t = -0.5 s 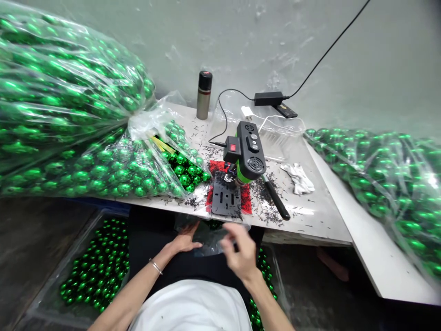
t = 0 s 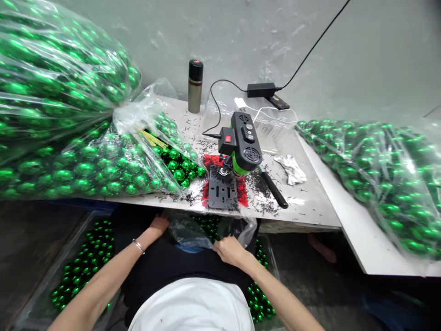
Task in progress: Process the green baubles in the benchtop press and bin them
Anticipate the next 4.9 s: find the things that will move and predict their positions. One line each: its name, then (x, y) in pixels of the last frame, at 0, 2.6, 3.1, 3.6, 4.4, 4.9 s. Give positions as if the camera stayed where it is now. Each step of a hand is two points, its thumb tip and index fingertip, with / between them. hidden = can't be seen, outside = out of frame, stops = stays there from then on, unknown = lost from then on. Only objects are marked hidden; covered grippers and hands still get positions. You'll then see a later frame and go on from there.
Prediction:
clear plastic bag: (205, 233) (185, 250) (185, 250) (193, 254) (194, 253) (192, 243)
left hand: (168, 228)/(173, 223) (144, 224)/(138, 219) (139, 226)/(135, 217) (171, 286)/(173, 260) (212, 225)/(216, 219) (185, 171)/(186, 168)

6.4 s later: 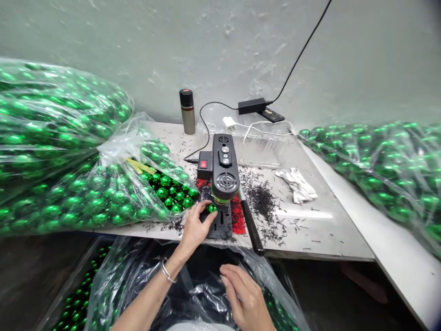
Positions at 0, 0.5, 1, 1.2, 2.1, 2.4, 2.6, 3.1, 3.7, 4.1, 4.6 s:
black press lever: (252, 228) (252, 228) (250, 234) (239, 240) (249, 232) (245, 233) (244, 235) (245, 236) (245, 236) (238, 239) (234, 239)
shiny green bauble: (212, 209) (215, 213) (213, 214) (213, 216) (200, 246) (180, 288) hidden hidden hidden hidden hidden
shiny green bauble: hidden hidden hidden hidden hidden hidden (193, 201) (196, 207) (216, 211) stops
left hand: (214, 211)/(211, 204) (217, 218)/(216, 207) (218, 217)/(218, 206) (219, 217)/(218, 205) (212, 243)/(212, 227) (191, 209)/(189, 199) (193, 204)/(194, 193) (195, 206)/(200, 197) (218, 214)/(217, 204) stops
right hand: (229, 280)/(219, 272) (257, 252)/(268, 228) (238, 221)/(232, 231) (234, 230)/(227, 240) (242, 216)/(235, 234) (239, 222)/(232, 238) (238, 222)/(231, 238) (237, 223)/(230, 236) (237, 224)/(229, 236) (232, 231)/(226, 238) (231, 232)/(224, 241)

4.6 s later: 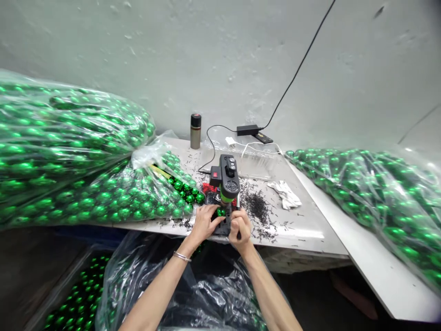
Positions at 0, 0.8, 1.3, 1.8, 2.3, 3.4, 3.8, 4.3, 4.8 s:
black press lever: (238, 228) (246, 222) (252, 213) (250, 217) (246, 223) (240, 229) (249, 217) stops
shiny green bauble: hidden hidden (211, 208) (219, 213) (220, 213) (221, 212) (212, 259) hidden hidden
shiny green bauble: hidden hidden hidden hidden hidden hidden hidden (195, 195) (211, 208)
left hand: (222, 215)/(221, 207) (203, 200)/(204, 195) (217, 210)/(213, 205) (220, 216)/(219, 207) (221, 216)/(219, 207) (222, 215)/(220, 207) (209, 223)/(208, 211) (203, 197)/(200, 191) (216, 208)/(213, 203)
right hand: (235, 222)/(230, 230) (242, 212)/(237, 224) (245, 200)/(242, 216) (244, 206)/(238, 217) (241, 214)/(236, 223) (238, 220)/(231, 227) (244, 203)/(241, 218) (243, 207)/(238, 221) (242, 207)/(237, 218)

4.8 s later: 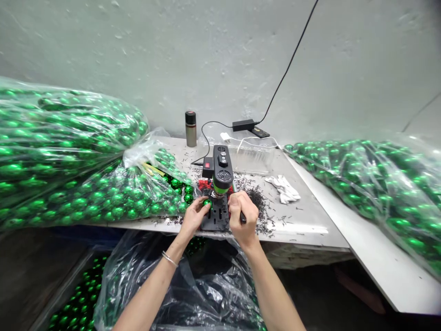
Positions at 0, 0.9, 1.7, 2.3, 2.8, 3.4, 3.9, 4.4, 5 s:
black press lever: (240, 211) (240, 213) (232, 206) (237, 211) (238, 214) stops
shiny green bauble: (207, 203) (212, 210) (230, 304) hidden hidden hidden hidden hidden hidden
shiny green bauble: hidden hidden hidden hidden (191, 191) (190, 191) (204, 203) (209, 204) (216, 207)
left hand: (211, 204)/(209, 198) (215, 212)/(213, 205) (242, 310)/(243, 303) unknown
right hand: (233, 199)/(228, 211) (234, 204)/(228, 213) (227, 194)/(219, 202) (232, 202)/(226, 210) (231, 203)/(227, 212) stops

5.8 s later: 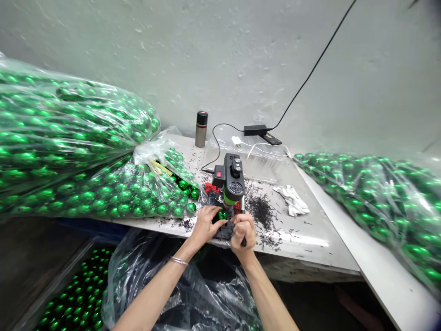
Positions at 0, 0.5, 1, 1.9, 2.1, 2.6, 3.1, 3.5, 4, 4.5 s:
black press lever: (243, 233) (254, 221) (251, 226) (250, 228) (250, 228) (250, 228) (249, 229) (244, 232) (244, 232) (251, 226)
shiny green bauble: (223, 214) (221, 223) hidden hidden hidden hidden hidden hidden hidden hidden
shiny green bauble: hidden hidden hidden (206, 208) (211, 210) (220, 211) (225, 215) (224, 214) (224, 214) (213, 257)
left hand: (225, 219)/(223, 209) (224, 227)/(222, 214) (197, 209)/(195, 209) (202, 203)/(208, 202) (208, 205)/(209, 199) (219, 214)/(218, 205) (223, 217)/(222, 209) (224, 219)/(223, 209) (225, 218)/(223, 208) (199, 203)/(201, 196)
right hand: (240, 226)/(234, 232) (249, 211)/(242, 225) (246, 214)/(240, 227) (245, 217)/(239, 226) (245, 216)/(239, 226) (244, 216)/(239, 226) (244, 218)/(238, 227) (241, 225)/(234, 231) (240, 224)/(234, 233) (246, 214)/(240, 227)

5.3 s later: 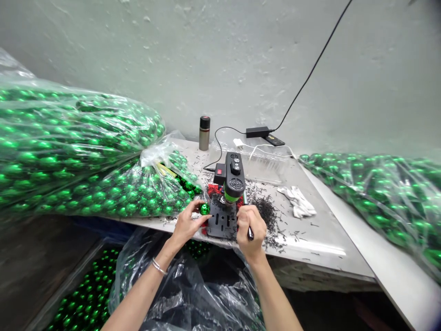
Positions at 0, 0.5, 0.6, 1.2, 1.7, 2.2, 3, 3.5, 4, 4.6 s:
shiny green bauble: (204, 209) (208, 219) (208, 221) (209, 227) (210, 217) (222, 215) (227, 218) stops
left hand: (209, 213)/(205, 204) (212, 223)/(207, 213) (211, 225)/(206, 216) (202, 224)/(212, 225) (215, 216)/(211, 209) (223, 219)/(223, 210) (231, 222)/(228, 215) stops
right hand: (243, 215)/(237, 224) (243, 214)/(238, 224) (242, 213)/(237, 223) (241, 210)/(236, 220) (240, 211)/(236, 220) (242, 213)/(238, 222) (244, 216)/(239, 226) (244, 220)/(237, 227) (241, 226)/(234, 232) (238, 226)/(233, 232)

